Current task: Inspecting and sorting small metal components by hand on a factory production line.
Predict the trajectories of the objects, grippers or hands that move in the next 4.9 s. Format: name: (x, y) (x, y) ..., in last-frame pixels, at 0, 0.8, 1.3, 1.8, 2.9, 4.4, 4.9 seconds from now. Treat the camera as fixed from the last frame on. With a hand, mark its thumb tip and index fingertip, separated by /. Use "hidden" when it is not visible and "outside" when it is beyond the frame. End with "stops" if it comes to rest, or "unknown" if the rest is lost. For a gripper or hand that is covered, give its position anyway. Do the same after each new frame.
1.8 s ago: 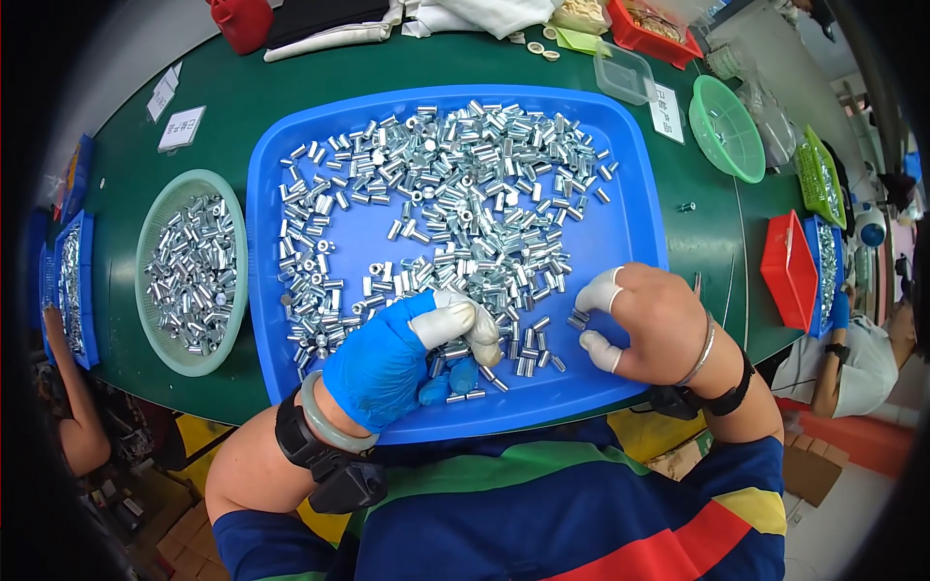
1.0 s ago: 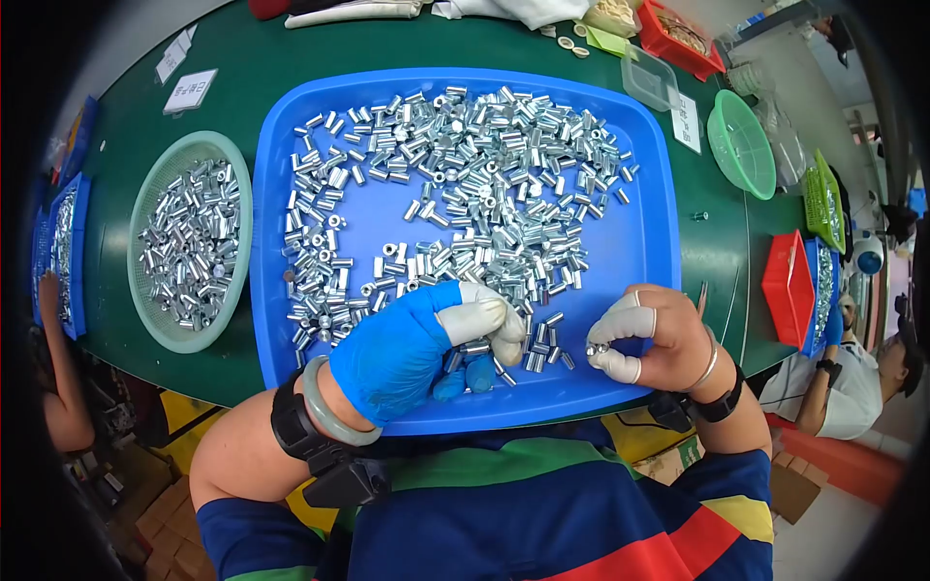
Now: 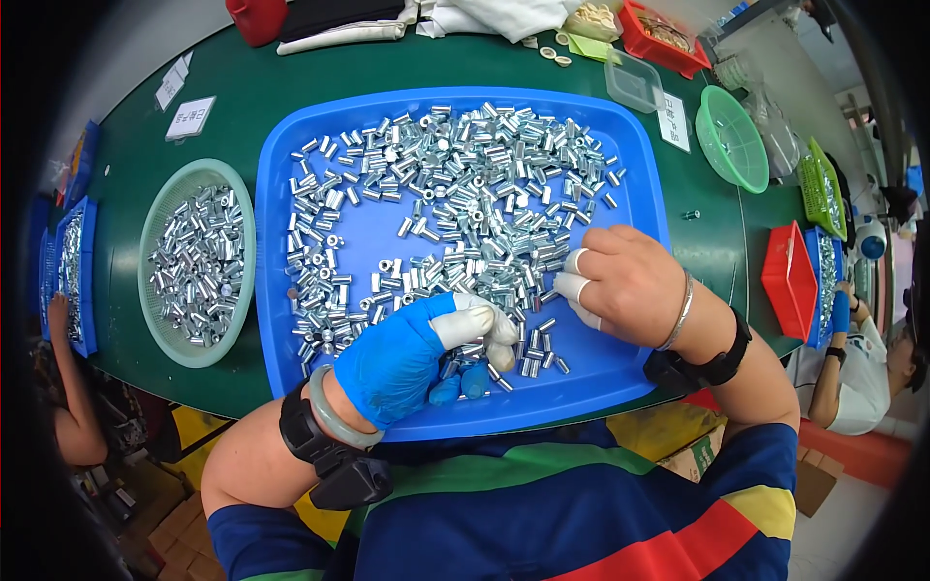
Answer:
silver flanged metal sleeve: hidden (569, 310) (574, 304) (577, 299) (569, 370) hidden hidden
right hand: (589, 304)/(563, 287) (592, 307)/(575, 288) (593, 315)/(576, 290) (590, 304)/(582, 293) (573, 378)/(562, 361) (600, 299)/(600, 286) (594, 268)/(586, 252)

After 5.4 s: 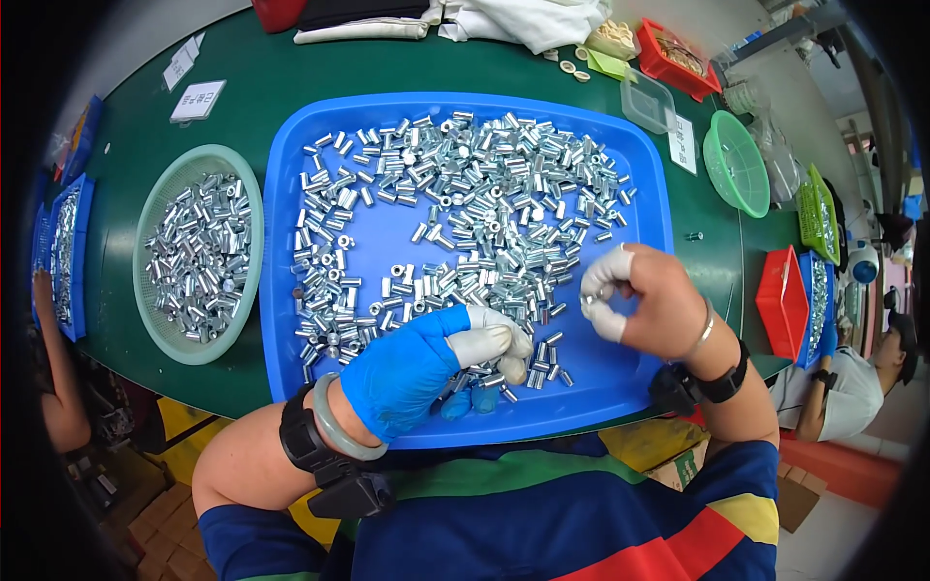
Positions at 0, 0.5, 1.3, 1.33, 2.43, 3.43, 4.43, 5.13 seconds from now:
handful of silver metal sleeves: (477, 376) (487, 377) (212, 284) (193, 285) hidden hidden hidden hidden
silver flanged metal sleeve: (590, 301) (553, 382) hidden hidden hidden hidden hidden hidden
left hand: (498, 334)/(523, 351) (505, 333)/(530, 356) (203, 253)/(230, 245) (166, 254)/(189, 239) (512, 380)/(507, 361) (502, 401)/(506, 381) (485, 380)/(493, 365) (492, 382)/(493, 363)
right hand: (599, 305)/(597, 292) (552, 390)/(558, 373) (557, 338)/(547, 321) (558, 342)/(548, 327) (567, 353)/(574, 335) (542, 394)/(558, 372) (572, 395)/(576, 384) (585, 381)/(585, 376)

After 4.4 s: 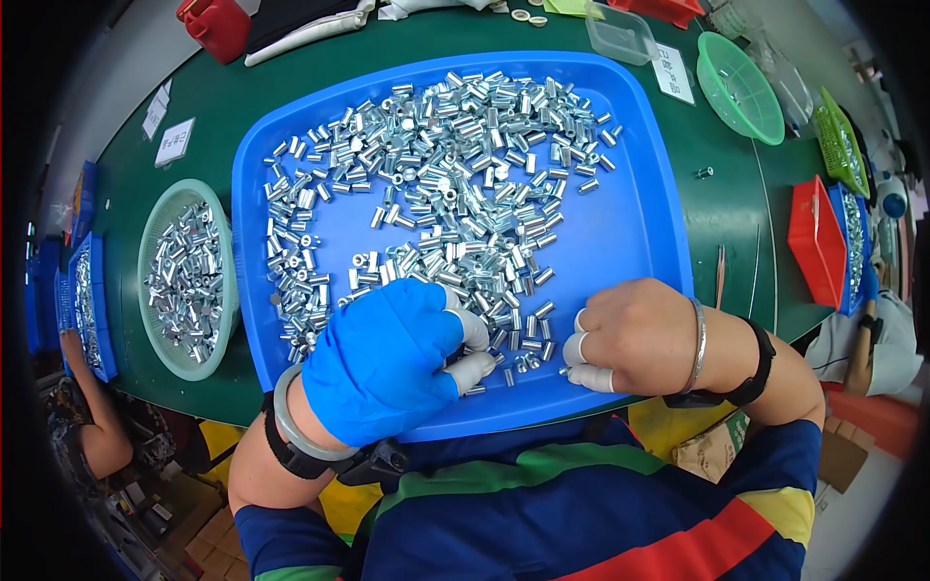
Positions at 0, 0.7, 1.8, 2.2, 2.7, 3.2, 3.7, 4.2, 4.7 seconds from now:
silver flanged metal sleeve: hidden hidden hidden hidden hidden hidden hidden (682, 389) (702, 192)
silver flanged metal sleeve: (543, 309) (543, 309) (543, 309) (543, 309) (544, 308) (562, 291) stops
left hand: (472, 365)/(475, 349) (476, 367)/(473, 346) (476, 373)/(477, 350) (472, 376)/(472, 353) (474, 376)/(471, 351) (470, 375)/(466, 348) (485, 374)/(487, 340) (620, 417)/(629, 401) (468, 351)/(480, 322)
right hand: (579, 373)/(582, 360) (592, 356)/(591, 350) (607, 319)/(582, 305) (590, 337)/(572, 331) (594, 320)/(569, 311) (607, 350)/(570, 339) (614, 364)/(605, 355) (684, 389)/(702, 378) (706, 205)/(712, 187)

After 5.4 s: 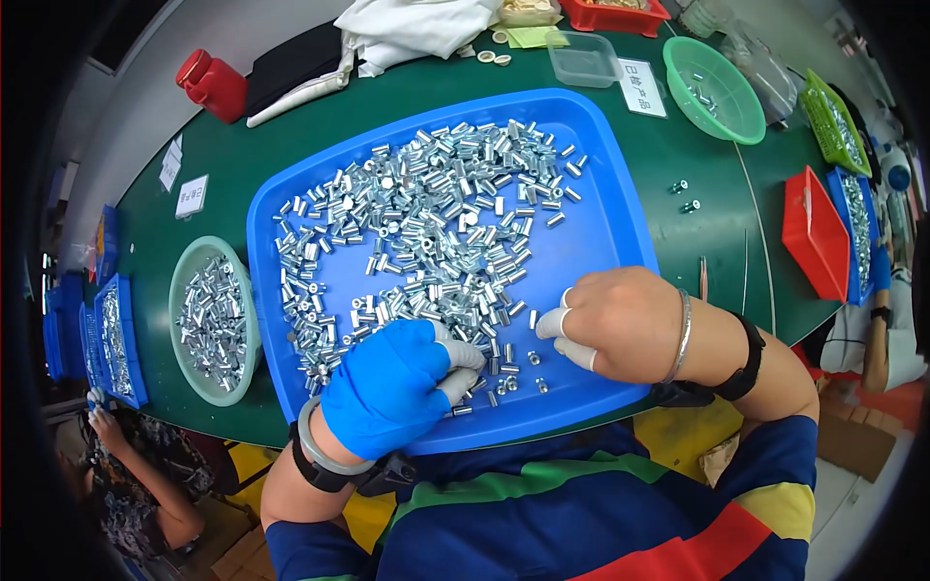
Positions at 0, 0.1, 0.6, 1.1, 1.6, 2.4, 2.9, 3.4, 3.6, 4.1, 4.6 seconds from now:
silver flanged metal sleeve: (533, 320) (532, 321) (536, 331) (536, 331) (536, 331) (536, 331) (536, 331) (535, 368) hidden hidden hidden
left hand: (465, 379)/(478, 364) (468, 385)/(487, 369) (464, 393)/(500, 373) (458, 393)/(490, 375) (444, 398)/(467, 375) (474, 400)/(481, 380) (493, 411)/(486, 394) (485, 401)/(487, 384) (478, 394)/(487, 381) (462, 398)/(476, 376) (469, 399)/(477, 377)
right hand: (572, 342)/(554, 331) (576, 333)/(548, 323) (595, 356)/(556, 344) (581, 374)/(534, 361) (576, 392)/(534, 377) (600, 406)/(563, 394) (583, 356)/(565, 343) (554, 366)/(541, 358) (559, 372)/(544, 364) (562, 369)/(531, 363) (551, 363)/(535, 361)

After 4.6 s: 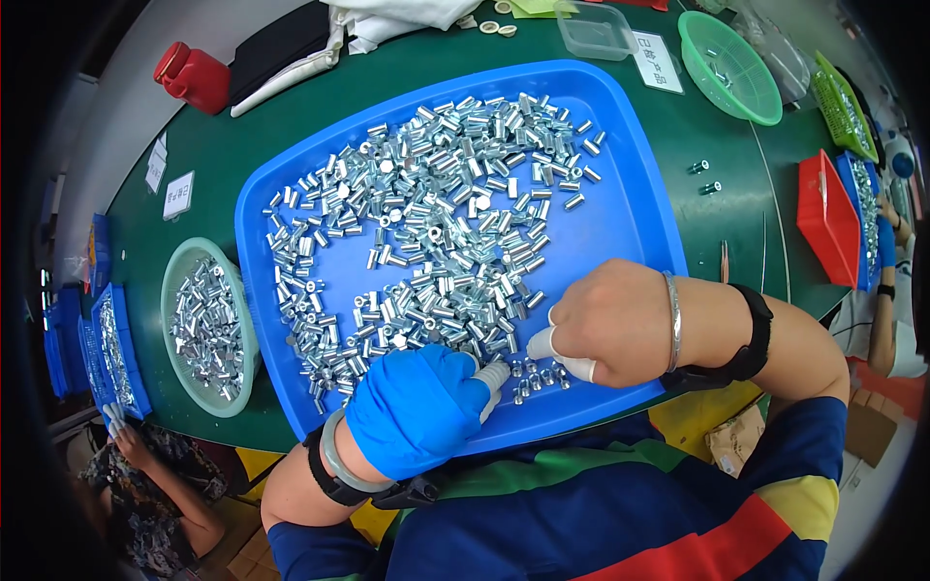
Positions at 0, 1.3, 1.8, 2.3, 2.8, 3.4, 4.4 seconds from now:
right hand: (575, 356)/(557, 354) (570, 311)/(565, 302) (579, 327)/(563, 319) (586, 361)/(578, 356) (600, 359)/(595, 354) (595, 357)/(592, 351) (576, 337)/(566, 325)

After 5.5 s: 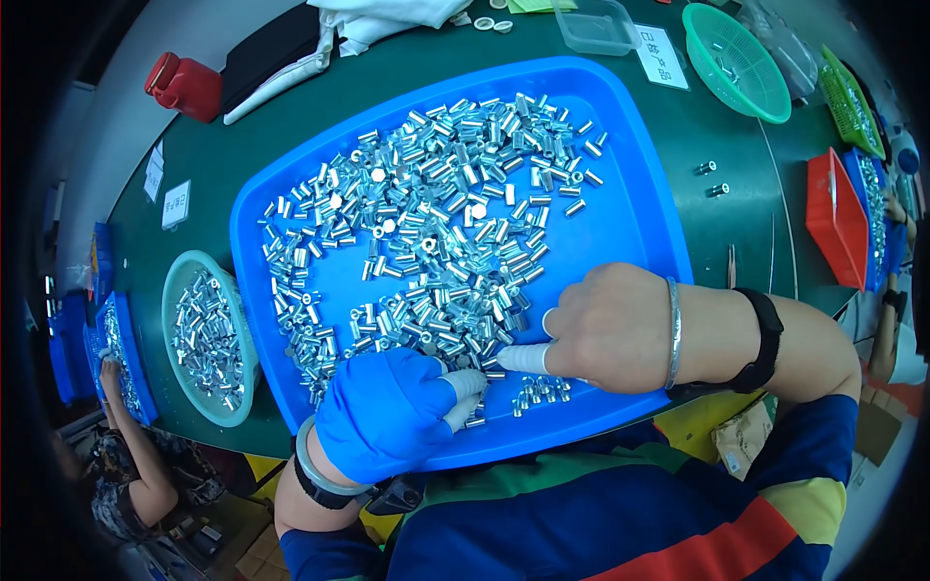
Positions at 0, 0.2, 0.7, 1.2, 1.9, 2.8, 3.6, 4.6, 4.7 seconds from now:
left hand: (471, 404)/(481, 380) (465, 402)/(477, 382) (461, 399)/(475, 383) (467, 406)/(480, 379) (480, 405)/(510, 375) (479, 400)/(487, 365) (487, 403)/(499, 360) stops
right hand: (573, 358)/(527, 356) (571, 353)/(533, 353) (597, 362)/(556, 356) (576, 406)/(532, 377) (570, 390)/(576, 371) (577, 367)/(559, 353) (598, 361)/(581, 347) (593, 356)/(553, 334) (595, 356)/(567, 336)

